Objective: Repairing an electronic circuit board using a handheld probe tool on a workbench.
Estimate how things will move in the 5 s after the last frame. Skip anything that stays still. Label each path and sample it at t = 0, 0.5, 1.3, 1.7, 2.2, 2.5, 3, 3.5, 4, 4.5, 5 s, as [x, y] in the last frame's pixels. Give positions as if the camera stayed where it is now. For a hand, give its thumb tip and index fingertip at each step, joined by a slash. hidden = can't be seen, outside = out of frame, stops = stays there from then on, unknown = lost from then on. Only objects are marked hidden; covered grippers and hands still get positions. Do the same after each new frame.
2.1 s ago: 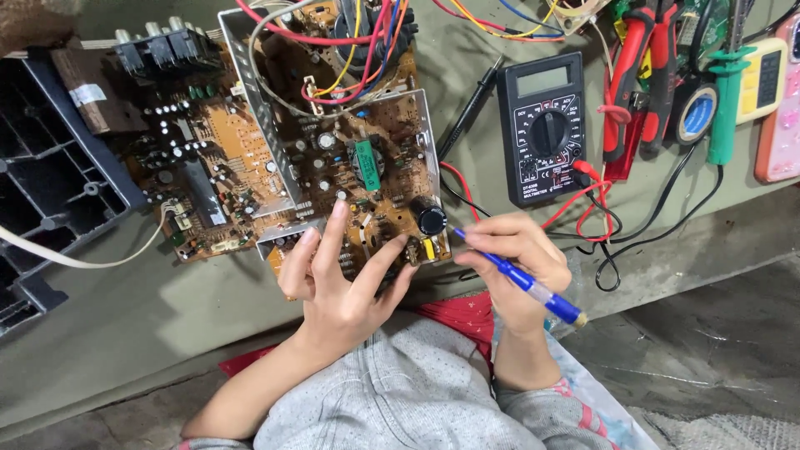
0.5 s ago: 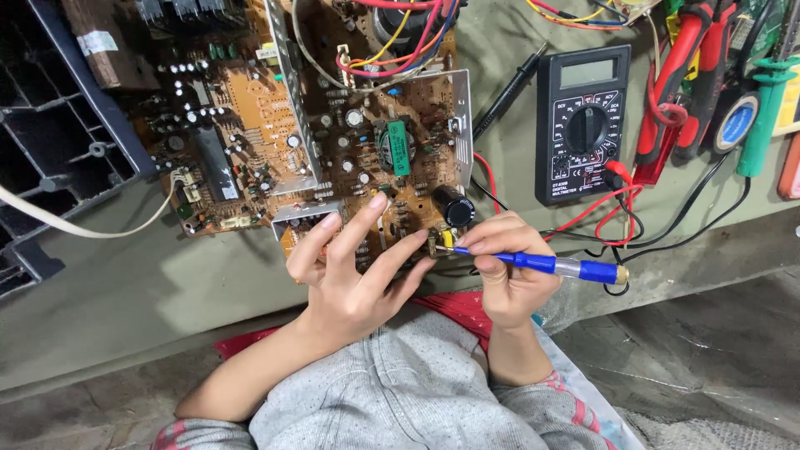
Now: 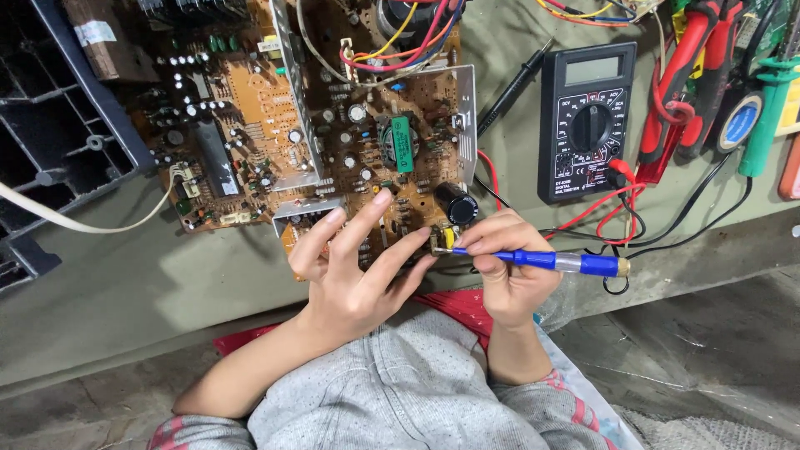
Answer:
blue tester screwdriver: [538, 260] [537, 253] [536, 250] [535, 250] [499, 325] [465, 330] [457, 339] stops
left hand: [435, 251]/[423, 232] [434, 251]/[425, 232] [431, 250]/[424, 229] [432, 249]/[424, 231] [431, 264]/[414, 253] [429, 254]/[423, 232] stops
right hand: [481, 256]/[476, 250] [481, 248]/[478, 245] [478, 252]/[474, 247] [475, 254]/[474, 247] [450, 292]/[466, 291] [433, 286]/[453, 297] [429, 280]/[447, 303] [431, 279]/[447, 305] [430, 273]/[446, 304] stops

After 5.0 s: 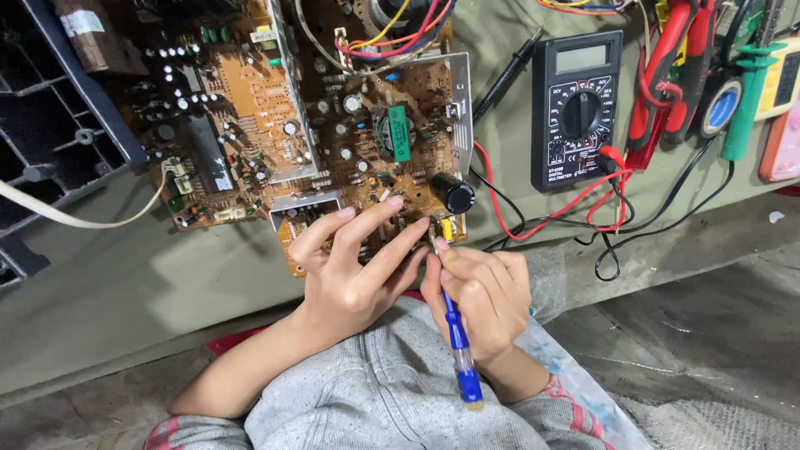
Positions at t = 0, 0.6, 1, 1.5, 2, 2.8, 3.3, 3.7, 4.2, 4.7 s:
blue tester screwdriver: [455, 328] [522, 361] [454, 364] [422, 344] [428, 340] [418, 347] [446, 325] [463, 320] [469, 307] [466, 297]
left hand: [424, 243]/[422, 218] [453, 284]/[440, 281] [381, 281]/[394, 289] [374, 267]/[375, 256] [379, 264]/[378, 253] [376, 261]/[378, 252] [381, 262]/[384, 250] [399, 262]/[410, 245] [422, 261]/[429, 239] [414, 253]/[419, 233]
right hand: [427, 255]/[443, 285] [510, 301]/[507, 325] [409, 308]/[429, 323] [394, 281]/[403, 303] [404, 277]/[410, 299] [390, 283]/[399, 304] [424, 260]/[433, 282] [442, 263]/[449, 283] [442, 251]/[447, 264] [445, 243]/[448, 259]

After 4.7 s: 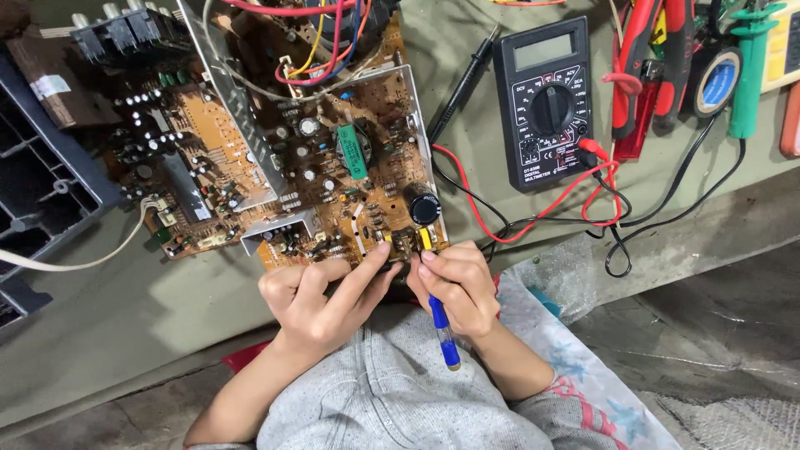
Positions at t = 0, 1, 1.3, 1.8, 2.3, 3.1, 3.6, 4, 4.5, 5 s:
blue tester screwdriver: [438, 310] [430, 322] [422, 317] [429, 324] [429, 307] [445, 309] [456, 303] [459, 303] [481, 294] [486, 299]
left hand: [381, 268]/[383, 248] [378, 267]/[373, 250] [376, 271]/[368, 253] [374, 269]/[367, 252] [374, 269]/[369, 253] [374, 268]/[369, 253] [379, 267]/[414, 263] [407, 260]/[436, 249] [423, 257]/[435, 245] [410, 265]/[433, 254]
right hand: [413, 255]/[417, 272] [398, 275]/[407, 289] [389, 275]/[400, 284] [399, 282]/[410, 292] [408, 253]/[410, 271] [425, 253]/[431, 272] [421, 260]/[433, 269] [428, 257]/[436, 269] [445, 248]/[456, 261] [443, 256]/[455, 261]

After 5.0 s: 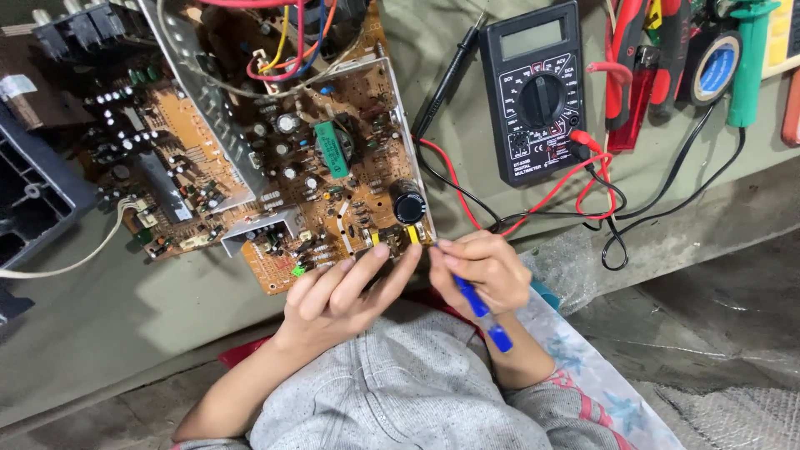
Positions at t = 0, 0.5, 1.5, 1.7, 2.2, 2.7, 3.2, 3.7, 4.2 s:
blue tester screwdriver: [472, 297] [471, 292] [482, 287] [475, 287] [463, 288] [456, 288] [455, 287] [455, 286] [481, 296]
left hand: [395, 263]/[418, 252] [387, 274]/[385, 239] [382, 264]/[372, 232] [378, 261]/[372, 230] [374, 256]/[374, 232] [382, 252]/[378, 224] [393, 239]/[384, 223] [392, 238]/[383, 222] [393, 254]/[376, 227]
right hand: [428, 254]/[440, 259] [424, 239]/[441, 254] [429, 238]/[451, 256] [424, 234]/[443, 255] [422, 241]/[436, 256] [422, 244]/[433, 259] [421, 244]/[434, 252] [422, 243]/[432, 249] [437, 255]/[455, 266]

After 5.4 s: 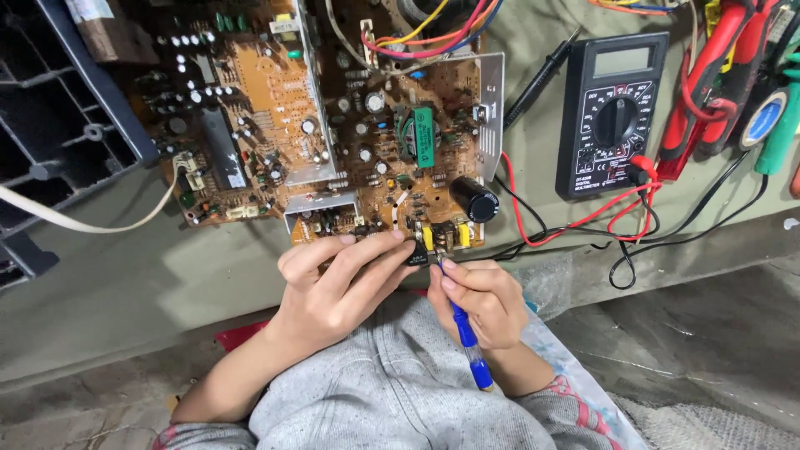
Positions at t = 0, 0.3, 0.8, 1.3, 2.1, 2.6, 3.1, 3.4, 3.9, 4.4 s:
blue tester screwdriver: [464, 325] [455, 326] [455, 310] [450, 304] [457, 301] [456, 294] [448, 292] [452, 294] [450, 296] [497, 331]
left hand: [402, 258]/[409, 250] [410, 258]/[413, 250] [404, 286]/[399, 245] [423, 290]/[403, 221] [404, 276]/[397, 224] [383, 256]/[398, 226] [394, 266]/[390, 228] [393, 264]/[390, 228] [390, 265]/[384, 233] [380, 253]/[369, 239]
right hand: [433, 265]/[443, 282] [429, 265]/[436, 282] [424, 247]/[429, 262] [412, 246]/[422, 251] [408, 240]/[422, 248] [414, 228]/[427, 247] [404, 225]/[422, 243] [413, 227]/[425, 245] [414, 225]/[428, 249] [466, 274]/[487, 296]

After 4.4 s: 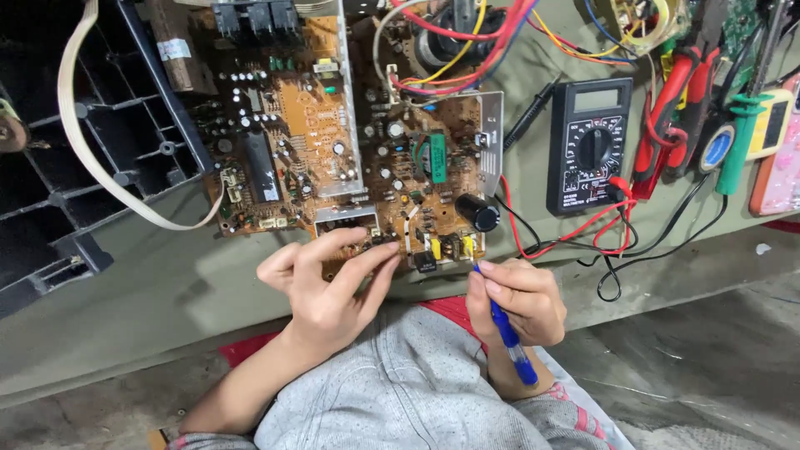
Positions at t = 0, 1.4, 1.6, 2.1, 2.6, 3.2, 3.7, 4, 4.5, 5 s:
blue tester screwdriver: [502, 323] [574, 301] [515, 289] [509, 260] [484, 243] [474, 238] [476, 238] [479, 240] [483, 232] [488, 245]
left hand: [400, 253]/[390, 241] [376, 258]/[377, 248] [353, 252]/[356, 239] [393, 272]/[382, 227] [392, 266]/[379, 223] [390, 261]/[367, 231] [377, 256]/[354, 243] [375, 255]/[356, 244] [370, 252]/[353, 243] [387, 259]/[373, 237]
right hand: [473, 274]/[493, 291] [529, 258]/[525, 269] [470, 257]/[482, 244] [448, 237]/[459, 226] [424, 226]/[438, 225] [415, 221]/[428, 221] [424, 213]/[428, 223] [429, 211]/[432, 222] [433, 212]/[437, 219] [439, 222]/[438, 234]

